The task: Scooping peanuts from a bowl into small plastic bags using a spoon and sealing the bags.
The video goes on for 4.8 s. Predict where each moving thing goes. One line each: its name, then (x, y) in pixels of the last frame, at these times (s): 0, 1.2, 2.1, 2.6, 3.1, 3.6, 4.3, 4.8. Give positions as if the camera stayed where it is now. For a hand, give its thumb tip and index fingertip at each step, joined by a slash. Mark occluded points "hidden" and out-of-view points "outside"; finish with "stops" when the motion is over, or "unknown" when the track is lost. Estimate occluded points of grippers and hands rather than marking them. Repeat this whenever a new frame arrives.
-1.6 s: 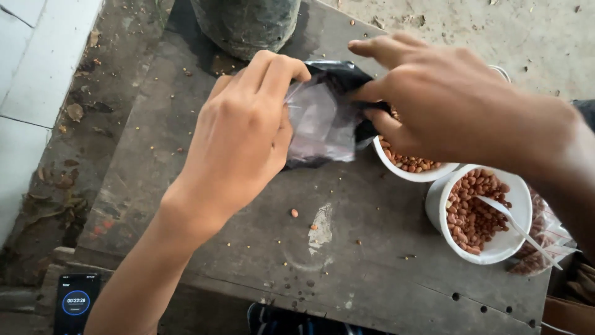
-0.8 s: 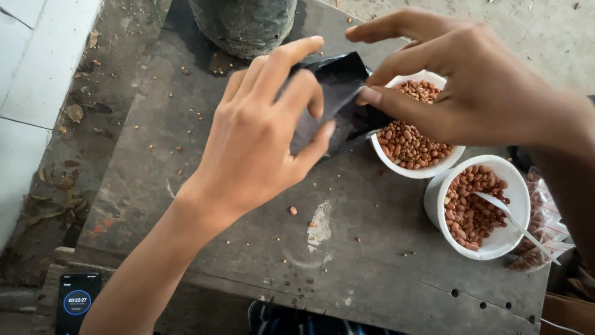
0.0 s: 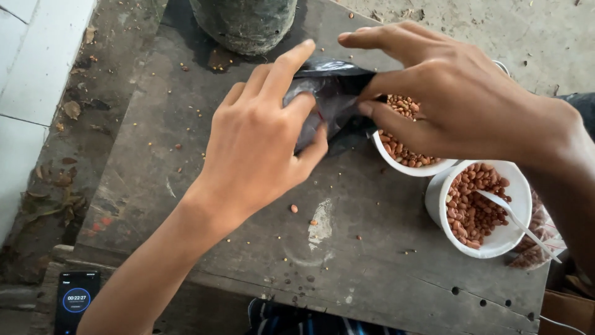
small clear zip bag with red stripe: hidden (345, 68) (362, 49) (427, 154) (454, 189) (443, 184) (435, 207) (440, 220)
small clear zip bag with red stripe: hidden hidden (410, 112) (476, 160) (441, 218) (484, 185) (469, 197) (446, 219)
left hand: (322, 124)/(301, 118) (318, 89)/(314, 94) (331, 83)/(325, 82) (390, 197)/(415, 198) (424, 219)/(439, 219) (423, 213)/(430, 204) (423, 219)/(427, 192) (430, 226)/(417, 222)
right hand: (369, 110)/(364, 110) (365, 115)/(369, 112) (414, 102)/(419, 59) (526, 155)/(467, 144) (456, 183)/(438, 175) (471, 183)/(436, 163) (467, 189)/(443, 177) (461, 205)/(456, 193)

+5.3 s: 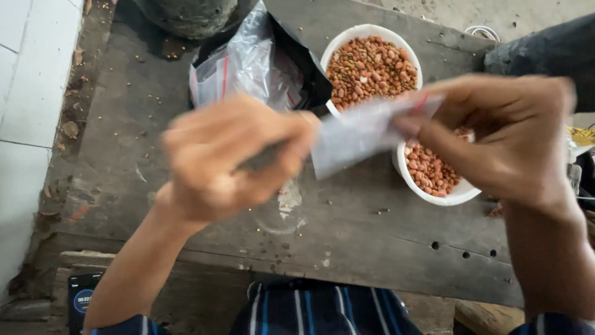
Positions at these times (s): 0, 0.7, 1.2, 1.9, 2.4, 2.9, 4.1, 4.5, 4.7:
black plastic bag of zip bags: (256, 67) (269, 70) (274, 83) (254, 95) (253, 88) (256, 90) (290, 105) stops
small clear zip bag with red stripe: hidden hidden hidden hidden hidden (304, 56) (345, 178) (346, 192) (355, 189)
small clear zip bag with red stripe: hidden hidden hidden hidden (247, 99) (294, 87) hidden (328, 185) (331, 188)
left hand: (302, 129)/(302, 130) (260, 89)/(246, 62) (268, 106)/(241, 99) (206, 110)/(209, 97) (279, 125)/(224, 80) (241, 95)/(224, 88) (354, 162)/(355, 133) (346, 184)/(334, 170) (318, 188)/(309, 169)
right hand: (404, 116)/(407, 98) (264, 123)/(272, 126) (284, 89)/(294, 80) (294, 119)/(280, 83) (291, 103)/(289, 104) (317, 69)/(323, 85) (354, 151)/(361, 173) (350, 192)/(341, 163) (370, 191)/(362, 164)

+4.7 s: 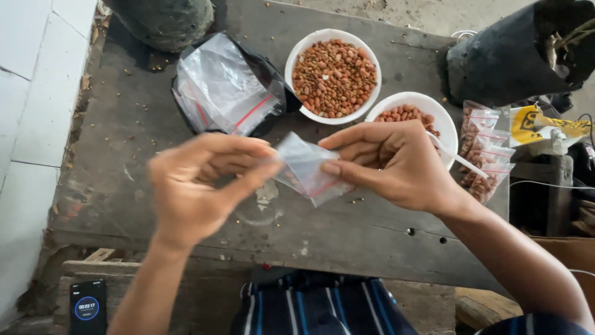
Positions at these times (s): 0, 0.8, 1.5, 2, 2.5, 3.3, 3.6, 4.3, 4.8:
small clear zip bag with red stripe: (314, 171) (397, 153) (404, 137) (401, 141) (396, 138) (400, 147) (403, 143) (399, 151) (410, 156)
small clear zip bag with red stripe: (290, 169) (255, 94) hidden hidden hidden hidden hidden hidden hidden
left hand: (277, 168)/(266, 150) (273, 93)/(247, 71) (489, 252)/(496, 239) (499, 287)/(511, 300) (486, 288)/(517, 237) (415, 170)/(411, 157) (418, 156)/(409, 153) (413, 165)/(409, 160) (401, 195)/(425, 122)
right hand: (327, 171)/(320, 148) (410, 147)/(402, 133) (421, 138)/(429, 123) (414, 142)/(423, 128) (421, 151)/(451, 160) (411, 148)/(417, 161) (448, 136)/(422, 163) (416, 153)/(412, 150) (419, 160)/(423, 144)

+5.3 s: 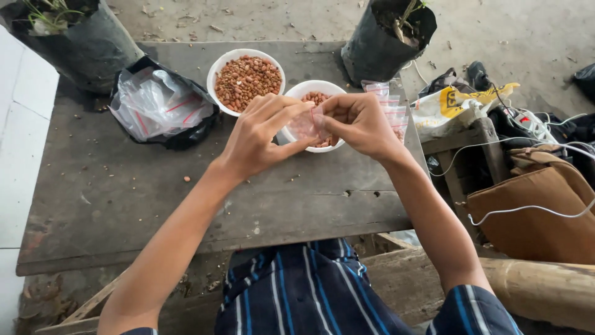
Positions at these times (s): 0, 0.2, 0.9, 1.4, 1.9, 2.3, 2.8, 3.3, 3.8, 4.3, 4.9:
white plastic spoon: hidden hidden hidden (345, 116) (339, 101) (346, 90) (339, 94) (334, 100) (349, 87) (329, 101) (351, 86)
small clear zip bag with red stripe: (305, 124) (306, 125) (306, 125) (294, 112) (290, 112) (289, 112) (291, 112) (291, 113) (296, 120) (292, 123) (292, 116)
left hand: (318, 138)/(314, 107) (321, 139)/(316, 108) (321, 137)/(317, 109) (306, 117)/(296, 97) (304, 112)/(291, 95) (303, 112)/(291, 95) (306, 115)/(292, 97) (306, 115)/(292, 100) (314, 128)/(298, 110) (312, 128)/(297, 110) (307, 118)/(296, 104)
right hand: (314, 120)/(313, 115) (314, 121)/(313, 114) (314, 130)/(316, 111) (351, 100)/(364, 103) (345, 103)/(344, 95) (348, 80)/(350, 79) (348, 73)/(348, 87) (340, 78)/(338, 91) (366, 60)/(359, 73) (339, 86)/(337, 91) (375, 69)/(366, 72)

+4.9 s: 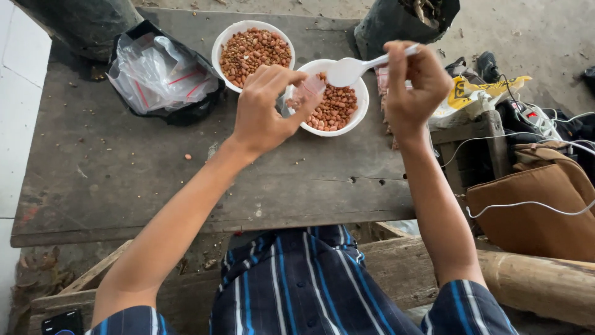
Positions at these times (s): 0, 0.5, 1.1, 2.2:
white plastic spoon: (367, 65) (362, 78) (365, 73) (356, 73)
small clear zip bag with red stripe: (303, 95) (286, 75) (306, 95) (301, 101)
left hand: (319, 97)/(308, 82) (283, 62)/(302, 58) (323, 104)/(310, 83) (325, 105)/(311, 86)
right hand: (395, 47)/(385, 51) (372, 47)/(368, 66) (384, 39)/(371, 54) (386, 54)/(375, 58)

